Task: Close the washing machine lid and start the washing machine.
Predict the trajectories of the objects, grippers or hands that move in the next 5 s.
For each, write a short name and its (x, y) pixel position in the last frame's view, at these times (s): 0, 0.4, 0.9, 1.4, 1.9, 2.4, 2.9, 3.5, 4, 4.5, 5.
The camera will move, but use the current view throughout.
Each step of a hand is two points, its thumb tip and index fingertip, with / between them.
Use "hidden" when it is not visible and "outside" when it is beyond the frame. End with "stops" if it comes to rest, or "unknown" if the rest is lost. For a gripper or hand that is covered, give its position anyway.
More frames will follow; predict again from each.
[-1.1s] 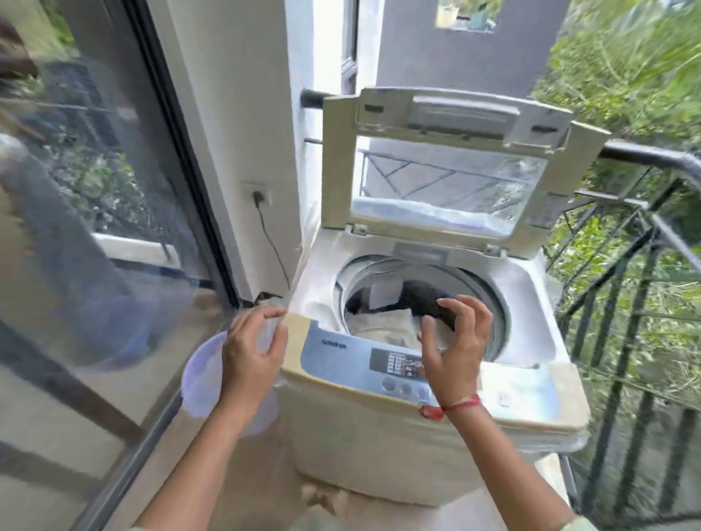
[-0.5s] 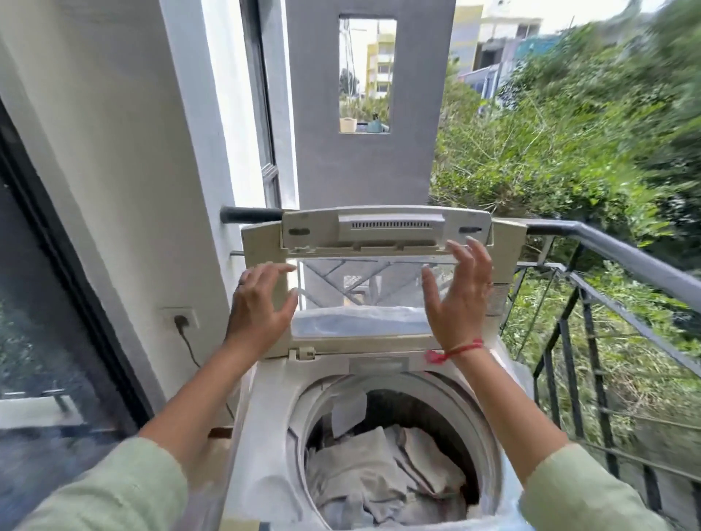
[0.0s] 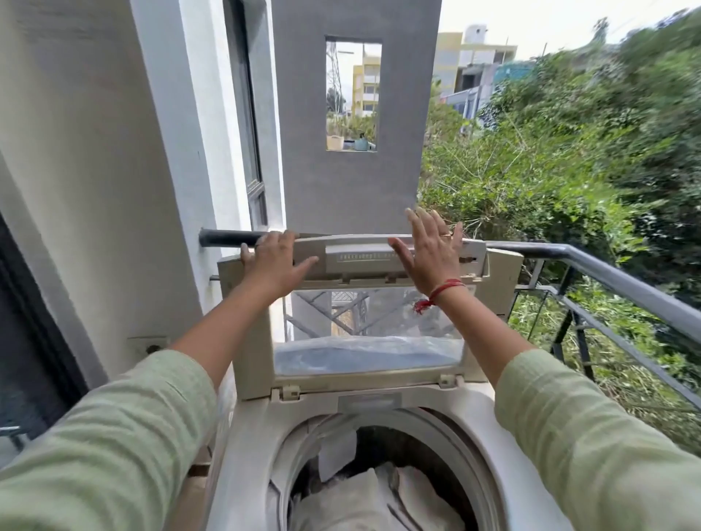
washing machine lid with glass window: (367, 317) (368, 322) (370, 359) (386, 450) (383, 460) stops
left hand: (315, 256)/(293, 235) (305, 245)/(293, 248) (297, 375)/(289, 366) outside outside outside outside outside outside outside outside
right hand: (391, 236)/(409, 215) (398, 242)/(411, 249) (429, 375)/(453, 367) outside outside outside outside outside outside outside outside

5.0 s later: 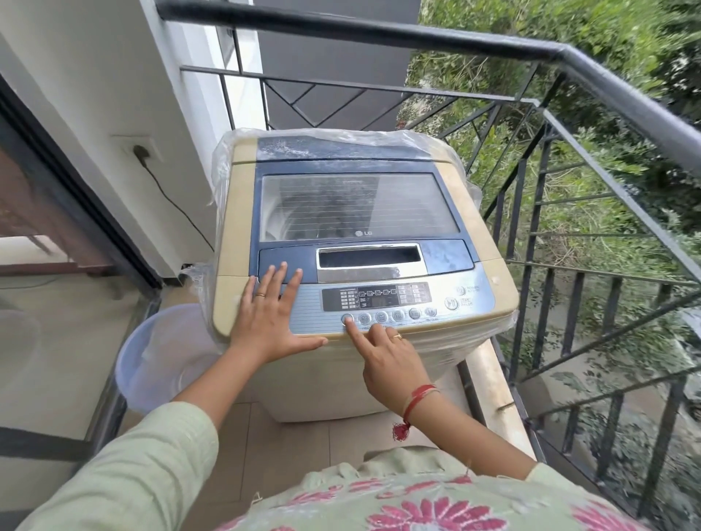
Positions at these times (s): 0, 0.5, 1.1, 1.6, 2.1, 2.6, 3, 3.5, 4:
right hand: (374, 373)/(354, 322) (373, 358)/(350, 309) (409, 364)/(413, 311) (416, 360)/(404, 307) (441, 357)/(421, 305) (445, 356)/(453, 299) (480, 347)/(456, 297) (429, 357)/(423, 345) (384, 376)/(385, 383)

